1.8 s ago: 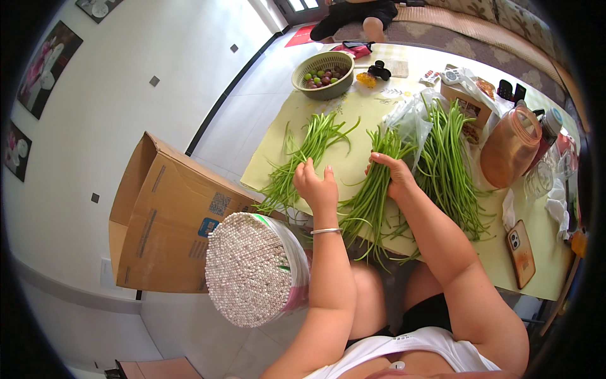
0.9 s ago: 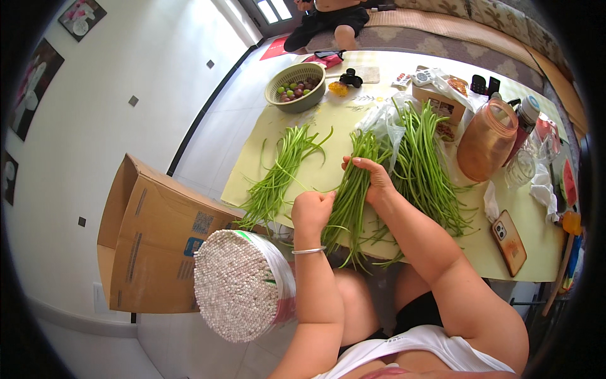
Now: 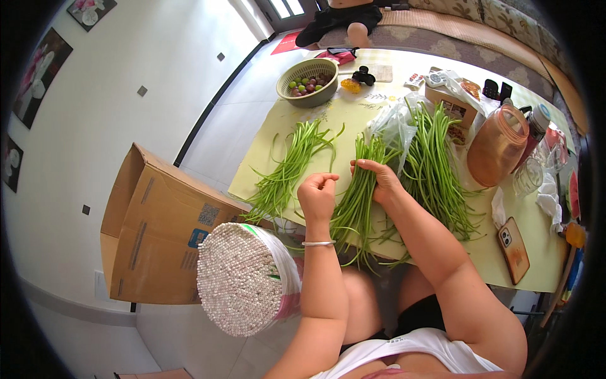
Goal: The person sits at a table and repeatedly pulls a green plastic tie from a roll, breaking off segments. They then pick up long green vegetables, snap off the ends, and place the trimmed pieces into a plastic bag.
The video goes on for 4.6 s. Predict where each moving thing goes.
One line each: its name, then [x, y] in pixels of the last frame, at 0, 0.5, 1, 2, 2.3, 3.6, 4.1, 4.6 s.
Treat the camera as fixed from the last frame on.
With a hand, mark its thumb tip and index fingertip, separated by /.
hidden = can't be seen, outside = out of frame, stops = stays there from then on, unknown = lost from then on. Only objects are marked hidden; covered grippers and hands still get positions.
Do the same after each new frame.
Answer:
thick bunch of garlic scapes: [361, 192] [362, 193] [362, 192] [361, 190] [364, 190] [364, 188] [435, 156] [467, 160]
left hand: [329, 181]/[334, 177] [325, 175]/[325, 168] [311, 172]/[307, 167] [338, 179]/[329, 173] [353, 188]/[347, 193] [315, 178]/[311, 167] [336, 165]/[340, 158] [402, 169]/[396, 136]
right hand: [360, 161]/[354, 162] [357, 164]/[357, 164] [358, 164]/[356, 164] [360, 161]/[351, 161] [360, 160]/[351, 158] [361, 155]/[355, 156] [445, 99]/[433, 97] [447, 119]/[446, 111]

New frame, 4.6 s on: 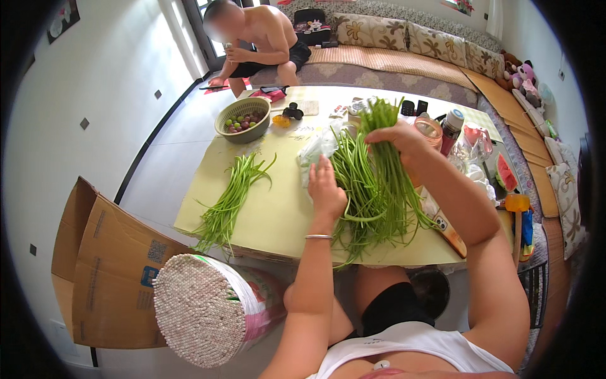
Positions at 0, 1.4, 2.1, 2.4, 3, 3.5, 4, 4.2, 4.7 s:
thick bunch of garlic scapes: [390, 166] [353, 157] [359, 163] stops
small handful of garlic scapes: hidden hidden hidden hidden [263, 199] [275, 193] [270, 189] [273, 182] [279, 180]
left hand: [336, 187]/[327, 160] [301, 181]/[296, 173] [285, 187]/[283, 180] [255, 186]/[252, 179] [257, 198]/[249, 193] [270, 201]/[260, 182] [267, 199]/[255, 183] [259, 197]/[246, 178] [273, 191]/[270, 183]
right hand: [370, 137]/[368, 132] [319, 172]/[317, 153] [287, 185]/[287, 172] [253, 203]/[248, 191] [271, 208]/[264, 199] [285, 195]/[280, 194] [278, 201]/[281, 199] [280, 190]/[280, 187] [290, 175]/[285, 176]

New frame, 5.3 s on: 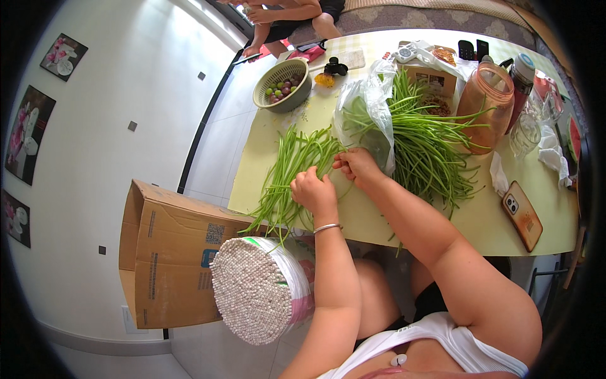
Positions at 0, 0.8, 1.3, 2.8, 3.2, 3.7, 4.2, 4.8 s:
small handful of garlic scapes: [333, 166] [326, 163] [329, 164] [332, 165] [344, 164] stops
right hand: [338, 156]/[337, 158] [331, 157]/[331, 157] [339, 147]/[338, 149] [330, 151]/[331, 158] [343, 142]/[341, 152] [339, 149]/[342, 151] [341, 148]/[340, 150] [328, 157]/[330, 155]

